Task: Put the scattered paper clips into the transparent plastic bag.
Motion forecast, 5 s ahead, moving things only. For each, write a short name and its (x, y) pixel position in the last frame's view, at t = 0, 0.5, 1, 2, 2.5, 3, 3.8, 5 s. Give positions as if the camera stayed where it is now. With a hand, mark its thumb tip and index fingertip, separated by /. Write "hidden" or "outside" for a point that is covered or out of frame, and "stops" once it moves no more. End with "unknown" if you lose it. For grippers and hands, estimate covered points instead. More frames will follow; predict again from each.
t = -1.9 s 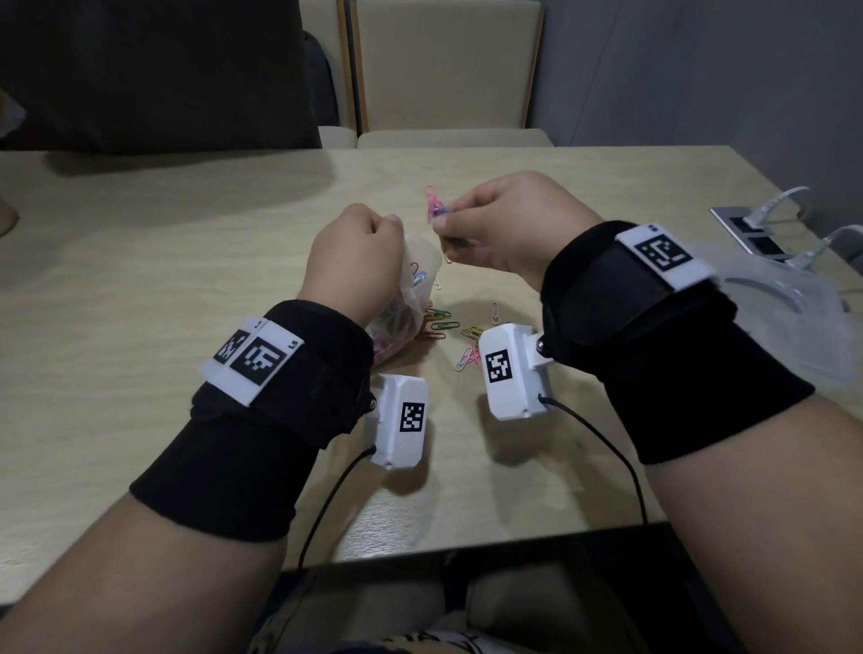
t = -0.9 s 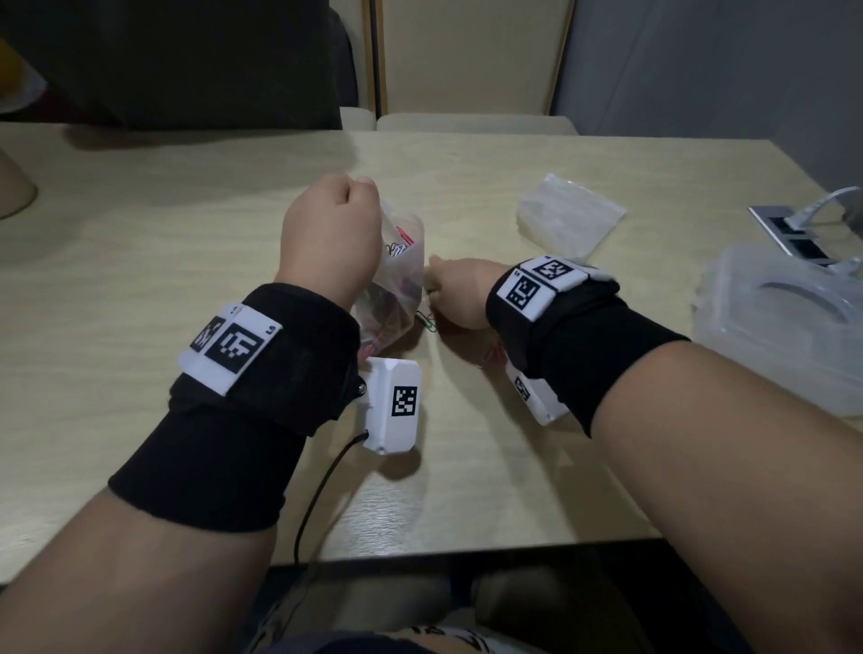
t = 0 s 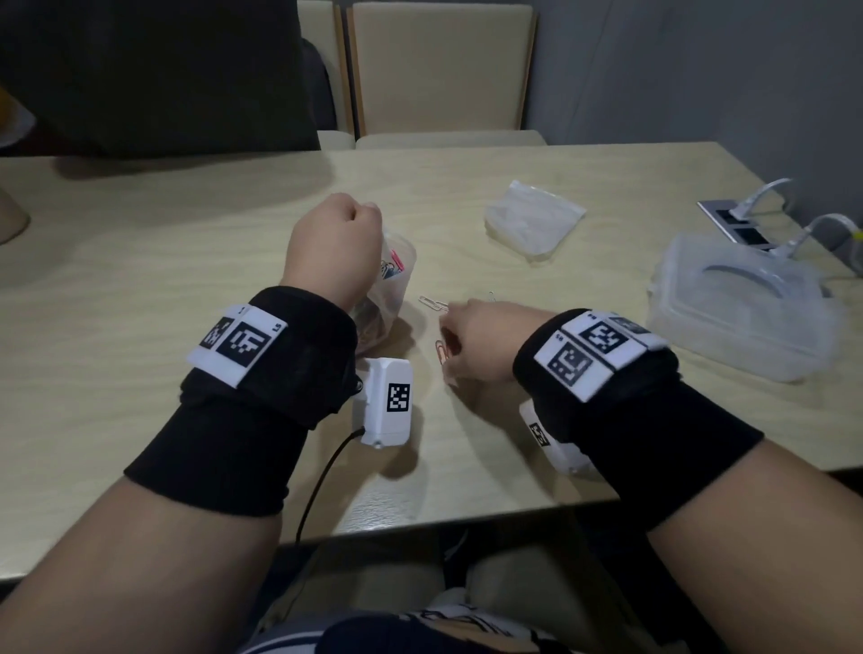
clear zip bag of paper clips: (384, 293) (402, 298) (399, 298) (395, 301) (398, 297) (398, 297) (397, 295) (389, 294)
colored paper clips: (441, 337) (458, 332) (444, 316) (453, 315) (453, 315) (454, 322) (443, 316) (447, 312)
left hand: (361, 197)/(369, 232) (384, 206)/(384, 242) (385, 205)/(386, 243) (393, 197)/(392, 235) (390, 200)/(390, 238) (388, 204)/(387, 243) (387, 199)/(384, 239) (376, 198)/(378, 236)
right hand: (445, 361)/(447, 326) (479, 347)/(497, 345) (461, 334)/(466, 325) (404, 229)/(401, 234) (468, 366)/(500, 353) (453, 332)/(499, 307) (444, 313)/(470, 313) (435, 214)/(406, 222)

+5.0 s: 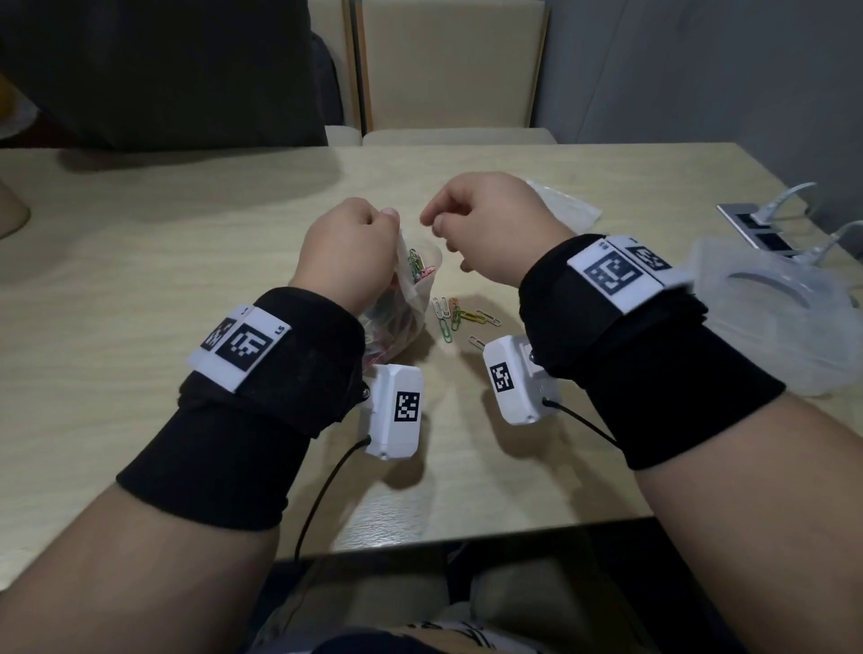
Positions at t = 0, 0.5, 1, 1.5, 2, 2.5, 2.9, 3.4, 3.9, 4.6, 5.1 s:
clear zip bag of paper clips: (402, 299) (391, 297) (387, 300) (391, 302) (384, 304) (368, 298) (403, 301) (409, 306) (422, 308) stops
colored paper clips: (461, 318) (441, 318) (435, 310) (461, 337) (407, 261) (410, 312) (461, 344) (466, 334) (489, 335) (488, 333) (475, 323)
left hand: (390, 198)/(391, 238) (373, 199)/(376, 238) (371, 200)/(372, 240) (372, 200)/(372, 241) (362, 200)/(365, 238) (337, 200)/(343, 242) (385, 208)/(385, 242) (397, 212)/(395, 252) (413, 218)/(408, 259) stops
right hand: (451, 216)/(421, 224) (441, 323)/(475, 321) (445, 300)/(470, 311) (469, 305)/(486, 314) (396, 244)/(399, 250) (437, 319)/(408, 317) (477, 341)/(465, 341) (491, 334)/(495, 342) (474, 286)/(476, 290) (494, 360)/(514, 350) (470, 326)/(493, 327)

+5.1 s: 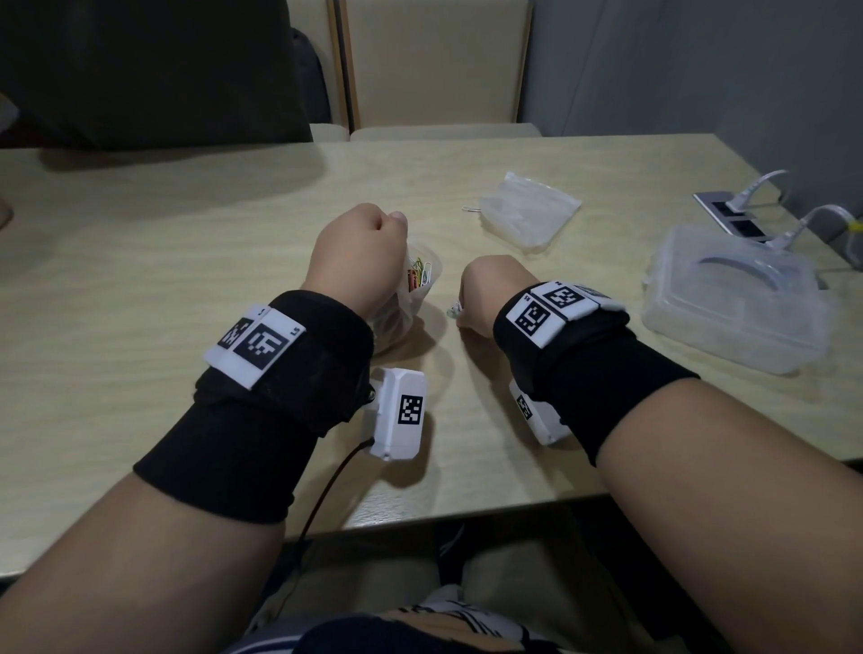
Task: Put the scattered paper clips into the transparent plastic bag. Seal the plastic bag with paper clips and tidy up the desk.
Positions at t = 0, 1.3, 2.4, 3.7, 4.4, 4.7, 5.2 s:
clear zip bag of paper clips: (406, 295) (402, 288) (394, 254) (501, 309) (545, 313) (562, 301) (558, 305)
colored paper clips: (456, 312) (424, 234) hidden hidden (590, 281) hidden hidden
left hand: (391, 206)/(388, 246) (386, 189)/(389, 225) (373, 159)/(377, 195) (506, 234)/(498, 269) (567, 229)/(557, 273) (577, 195)/(566, 241) (577, 194)/(561, 236)
right hand: (451, 315)/(474, 315) (423, 213)/(409, 221) (443, 244)/(468, 229) (601, 352)/(606, 323) (593, 264)/(588, 278) (621, 235)/(613, 218) (598, 273)/(585, 270)

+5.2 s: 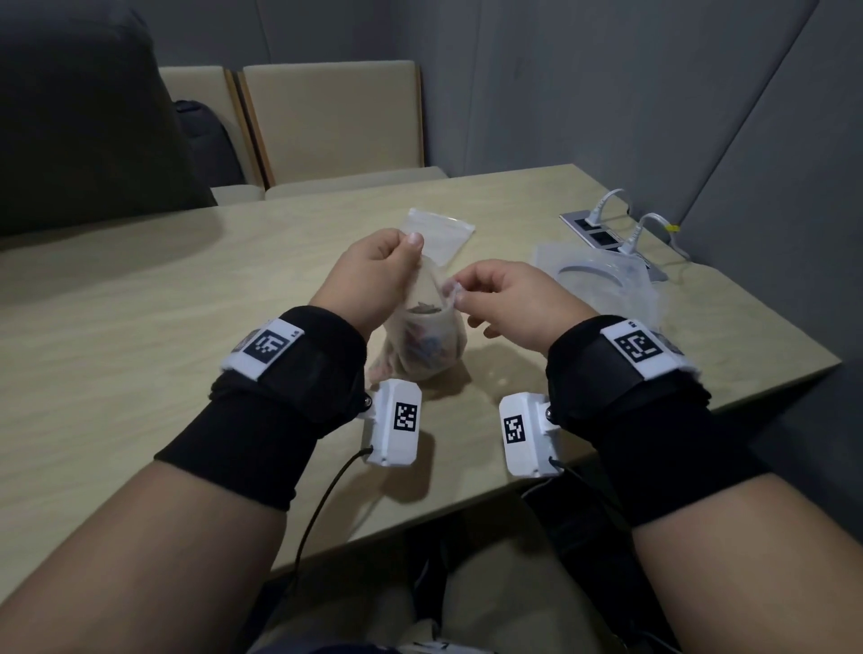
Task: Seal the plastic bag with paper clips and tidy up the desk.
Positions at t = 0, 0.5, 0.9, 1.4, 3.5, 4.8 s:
clear zip bag of paper clips: (425, 326) (449, 318) (430, 314) (436, 324) (362, 287) (363, 294)
empty clear zip bag: (440, 235) (440, 235) (440, 235) (440, 235) (429, 294) hidden
translucent plastic box: (607, 297) (607, 297) (607, 297) (607, 297) (607, 297) (545, 332)
translucent box lid with handle: (599, 279) (599, 279) (599, 279) (599, 279) (599, 279) (545, 305)
left hand: (421, 231)/(415, 267) (428, 298)/(421, 277) (377, 257)/(391, 238) (471, 262)/(462, 264) (381, 312)/(376, 306) (455, 278)/(482, 259)
right hand: (454, 294)/(441, 293) (486, 253)/(494, 276) (484, 261)/(489, 275) (471, 263)/(466, 272) (483, 320)/(484, 331) (577, 295)/(585, 291)

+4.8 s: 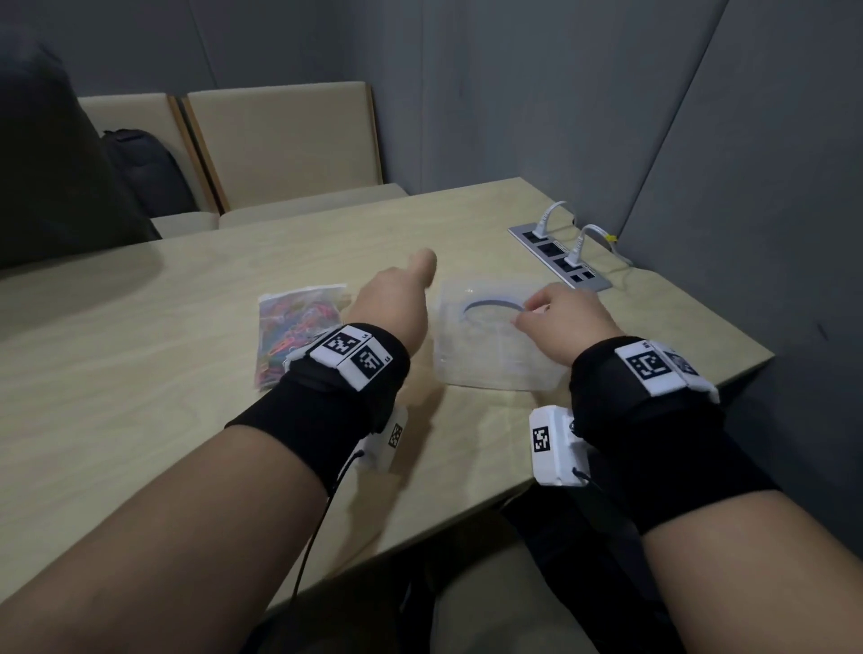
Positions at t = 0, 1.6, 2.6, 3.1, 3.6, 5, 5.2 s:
translucent plastic box: (496, 349) (457, 347) (485, 359) (485, 359) (485, 359) (476, 367) (476, 364)
translucent box lid with handle: (496, 321) (469, 320) (542, 233) (542, 239) (532, 245) (482, 336) (480, 330)
left hand: (396, 305)/(423, 284) (406, 331)/(390, 345) (449, 300)/(492, 291) (463, 382)/(455, 383) (488, 403)/(479, 333) (427, 326)/(418, 310) (435, 323)/(417, 302)
right hand: (520, 313)/(529, 307) (455, 378)/(478, 313) (548, 234)/(550, 261) (550, 244)/(550, 268) (536, 257)/(543, 269) (544, 336)/(558, 329) (542, 331)/(555, 323)

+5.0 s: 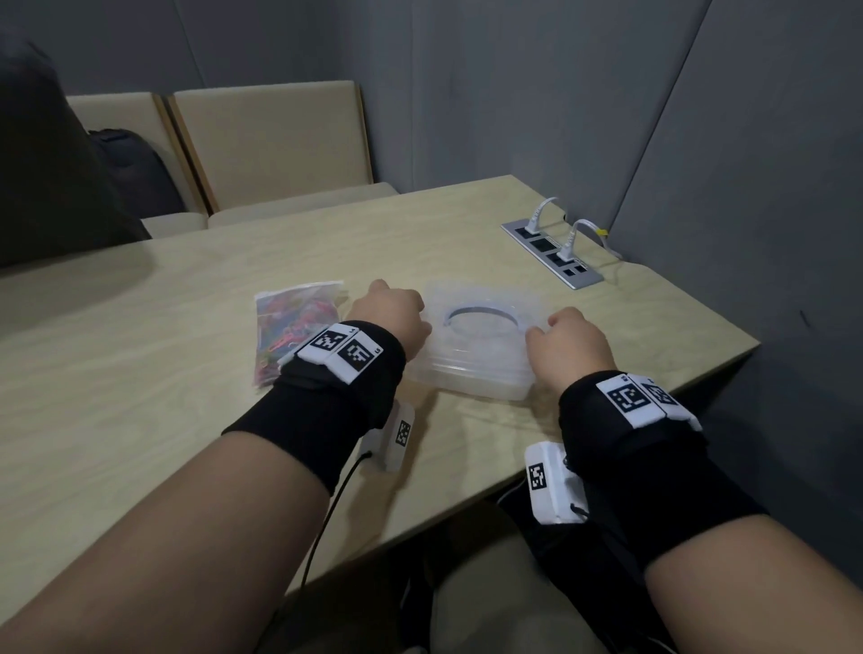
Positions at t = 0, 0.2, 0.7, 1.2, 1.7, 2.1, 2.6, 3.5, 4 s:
clear zip bag of paper clips: (294, 328) (294, 328) (294, 328) (294, 328) (294, 328) (294, 328) (294, 328) (294, 328) (268, 358)
translucent plastic box: (475, 359) (474, 355) (473, 351) (469, 354) (465, 346) (463, 340) (459, 336) (451, 330) (461, 320)
translucent box lid with handle: (479, 329) (477, 323) (475, 321) (470, 324) (466, 317) (465, 309) (459, 308) (453, 301) (458, 292)
left hand: (426, 320)/(416, 304) (434, 316)/(414, 297) (430, 317)/(401, 321) (418, 333)/(404, 327) (417, 317)/(396, 321) (399, 315)/(394, 330) (397, 321)/(389, 292) (400, 306)/(376, 309) (315, 352)/(305, 339)
right hand: (540, 327)/(553, 321) (538, 322)/(550, 315) (528, 323)/(547, 338) (530, 330)/(523, 339) (525, 316)/(536, 337) (528, 316)/(534, 326) (527, 326)/(536, 310) (511, 321)/(515, 304) (431, 378)/(439, 324)

